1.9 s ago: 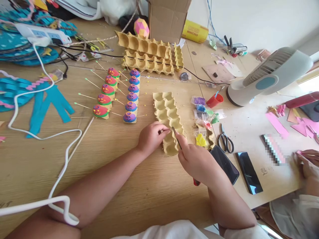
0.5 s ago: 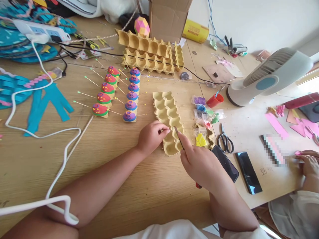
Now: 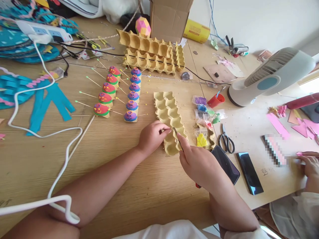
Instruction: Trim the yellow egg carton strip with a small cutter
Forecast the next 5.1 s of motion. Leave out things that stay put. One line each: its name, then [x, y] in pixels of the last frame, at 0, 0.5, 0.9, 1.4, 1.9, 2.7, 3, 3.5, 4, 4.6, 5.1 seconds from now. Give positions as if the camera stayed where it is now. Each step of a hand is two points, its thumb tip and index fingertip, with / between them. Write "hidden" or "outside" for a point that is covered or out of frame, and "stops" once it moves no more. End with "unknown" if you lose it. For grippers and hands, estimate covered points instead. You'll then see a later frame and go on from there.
right hand: [183, 151]/[179, 134] [184, 151]/[180, 136] [184, 154]/[180, 137] [184, 155]/[180, 137] [184, 150]/[179, 132] [179, 148]/[178, 132] [179, 147]/[178, 132] [178, 145]/[176, 130] stops

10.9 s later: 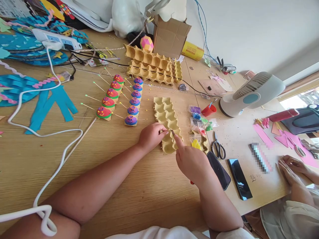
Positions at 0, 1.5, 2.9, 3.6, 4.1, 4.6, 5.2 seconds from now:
right hand: [179, 151]/[176, 136] [178, 147]/[175, 133] [175, 145]/[174, 131] stops

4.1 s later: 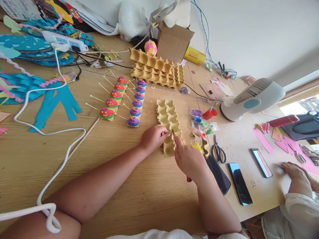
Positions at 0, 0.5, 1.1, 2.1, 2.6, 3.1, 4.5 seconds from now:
right hand: [177, 148]/[175, 135] [177, 146]/[175, 133] [177, 147]/[175, 135] [178, 149]/[176, 136] [181, 155]/[178, 142] [181, 149]/[178, 135] [177, 147]/[176, 134]

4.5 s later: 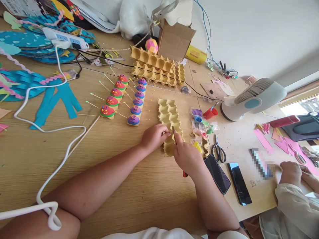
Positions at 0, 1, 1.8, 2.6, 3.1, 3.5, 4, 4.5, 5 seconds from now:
small red-handled cutter: [173, 130] [174, 133] [174, 134] [174, 133] [174, 130] [174, 131] [174, 131] [176, 137] [178, 136]
right hand: [178, 147]/[176, 133] [177, 148]/[176, 135] [178, 148]/[176, 136] [178, 148]/[176, 135] [178, 145]/[176, 133] [177, 147]/[176, 134] [177, 145]/[176, 132] [182, 154]/[179, 141] [184, 152]/[180, 136]

